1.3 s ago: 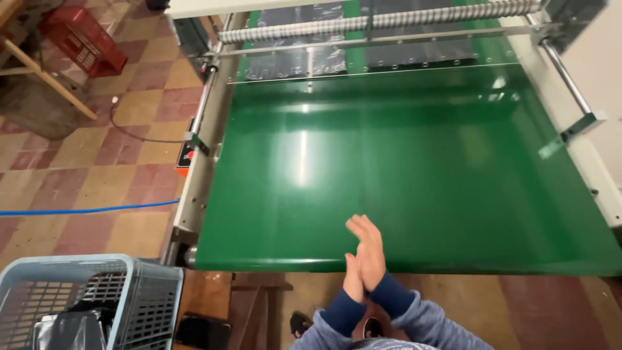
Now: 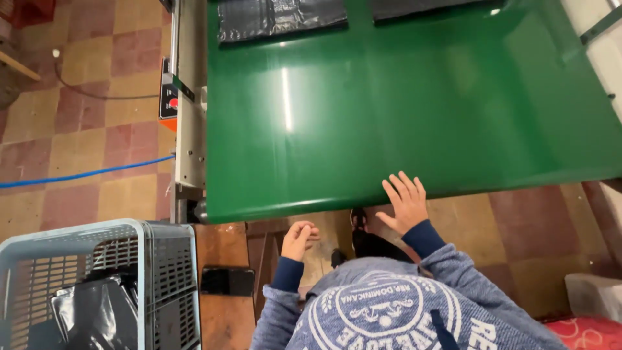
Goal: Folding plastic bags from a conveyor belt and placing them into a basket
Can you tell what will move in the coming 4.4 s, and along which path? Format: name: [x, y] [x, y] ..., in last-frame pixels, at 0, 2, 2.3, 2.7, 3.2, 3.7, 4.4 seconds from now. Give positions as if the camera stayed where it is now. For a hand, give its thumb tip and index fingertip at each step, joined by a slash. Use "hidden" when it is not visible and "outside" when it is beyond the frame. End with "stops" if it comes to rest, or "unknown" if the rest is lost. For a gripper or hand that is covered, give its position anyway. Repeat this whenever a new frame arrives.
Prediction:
black plastic bag: [282, 19] [319, 102] [315, 98] [318, 89] [320, 117] [329, 130] [349, 169]
left hand: [308, 227]/[313, 225] [252, 113]/[246, 116] [254, 115]/[242, 112] [289, 93]/[297, 93] [231, 114]/[240, 120] [290, 146]/[273, 125] [295, 139]/[309, 171]
right hand: [374, 213]/[383, 182] [342, 22]/[344, 19] [343, 38]/[345, 33] [347, 42]/[344, 35] [387, 138]/[376, 131] [367, 110]/[375, 87] [359, 217]/[354, 211]

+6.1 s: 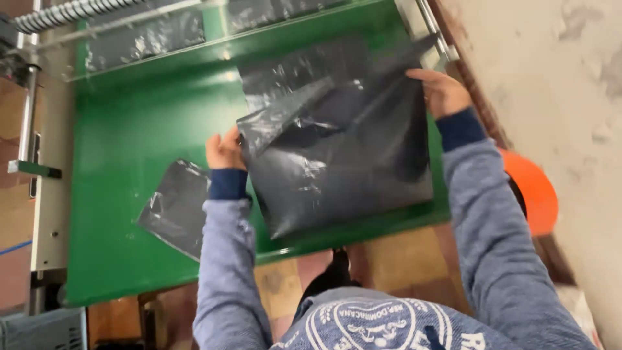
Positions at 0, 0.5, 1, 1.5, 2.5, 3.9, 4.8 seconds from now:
black plastic bag: [335, 141] [338, 136] [331, 131] [332, 148] [390, 176] [258, 223] outside
left hand: [224, 135]/[250, 121] [279, 129]/[262, 106] [302, 136]/[300, 131] [234, 139]/[265, 145] [340, 149]/[346, 173] [228, 204]/[213, 200] outside
right hand: [430, 87]/[417, 74] [376, 72]/[381, 65] [348, 60]/[351, 52] [399, 163]/[389, 161] [425, 204]/[425, 208] [296, 220]/[301, 209] outside

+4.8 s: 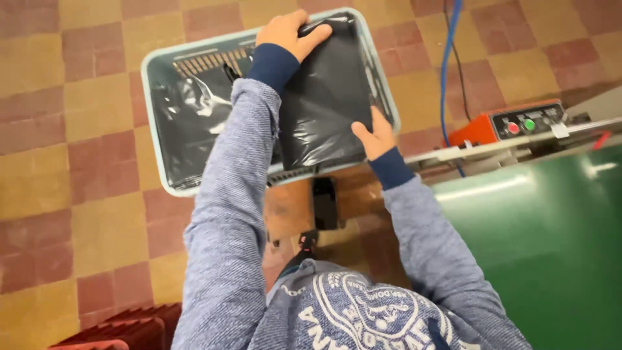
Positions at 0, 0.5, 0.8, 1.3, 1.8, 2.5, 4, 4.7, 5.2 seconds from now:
black plastic bag: [326, 97] [309, 112] [310, 122] [261, 97] stops
black plastic bag: outside outside outside outside outside outside [518, 272] [518, 299] [517, 263]
left hand: [329, 33]/[308, 36] [306, 66]/[288, 65] [308, 73]/[293, 74] [343, 123]/[341, 111] outside/[442, 344] outside [357, 224]/[373, 224] [492, 153]/[501, 153] [470, 182]/[457, 176]
right hand: [354, 124]/[359, 107] [301, 143]/[303, 138] [268, 181]/[274, 171] [319, 176]/[304, 165] [444, 315]/[442, 294] outside outside outside outside

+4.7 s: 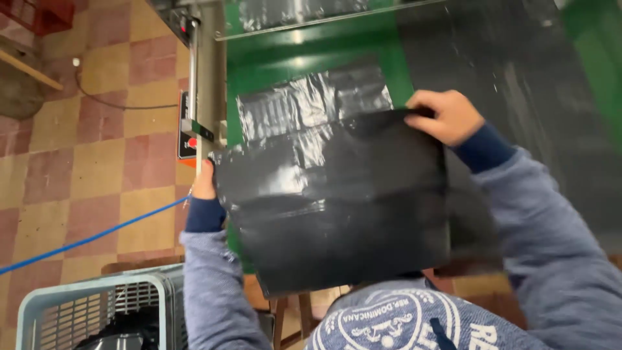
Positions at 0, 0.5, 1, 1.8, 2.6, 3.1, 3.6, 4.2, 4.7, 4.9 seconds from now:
black plastic bag: [330, 190] [333, 162] [332, 174] [338, 206] [343, 225] [349, 203] [340, 185] stops
black plastic bag: [505, 107] [505, 107] [505, 107] [505, 107] [505, 107] [505, 107] [463, 146] [539, 189] [482, 143] [484, 138]
left hand: [214, 172]/[215, 166] [258, 171]/[249, 182] [276, 151]/[290, 156] [316, 192]/[302, 170] [319, 276]/[310, 270] [309, 209]/[295, 213] [420, 272]/[404, 260] [502, 242]/[505, 227] [437, 105]/[428, 97] [444, 106]/[431, 91]
right hand: [409, 122]/[411, 114] [358, 63]/[361, 59] [352, 87]/[347, 83] [321, 213]/[322, 185] [343, 287]/[334, 274] [394, 224]/[380, 226] [582, 240]/[577, 231] outside [563, 66]/[560, 62] [539, 49]/[552, 19]

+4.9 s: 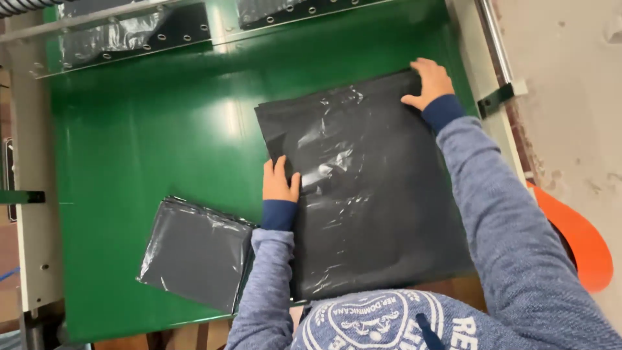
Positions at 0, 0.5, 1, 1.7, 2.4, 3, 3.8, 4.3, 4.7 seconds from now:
black plastic bag: [364, 185] [360, 190] [366, 212] [427, 217] [455, 197] [255, 248] [141, 344] outside outside
left hand: [296, 173]/[282, 156] [303, 181]/[325, 179] [267, 211]/[287, 207] [420, 262]/[415, 265] [414, 221]/[397, 218] [179, 296]/[165, 300] outside outside outside
right hand: [403, 98]/[413, 65] [381, 101]/[383, 91] [463, 244]/[448, 247] [437, 301]/[428, 288] [488, 237]/[487, 235] [283, 279]/[286, 264] outside/[129, 349] outside outside

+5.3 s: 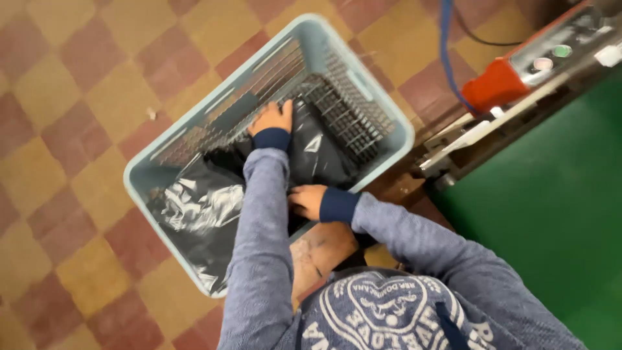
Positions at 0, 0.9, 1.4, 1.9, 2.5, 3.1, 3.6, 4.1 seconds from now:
black plastic bag: [313, 156] [283, 114] stops
left hand: [289, 101]/[276, 109] outside outside [515, 303]/[526, 291] [489, 311]/[530, 296] [444, 260]/[460, 254] [614, 261]/[621, 253] [545, 190]/[527, 189]
right hand: [293, 210]/[290, 207] outside outside outside outside outside outside outside

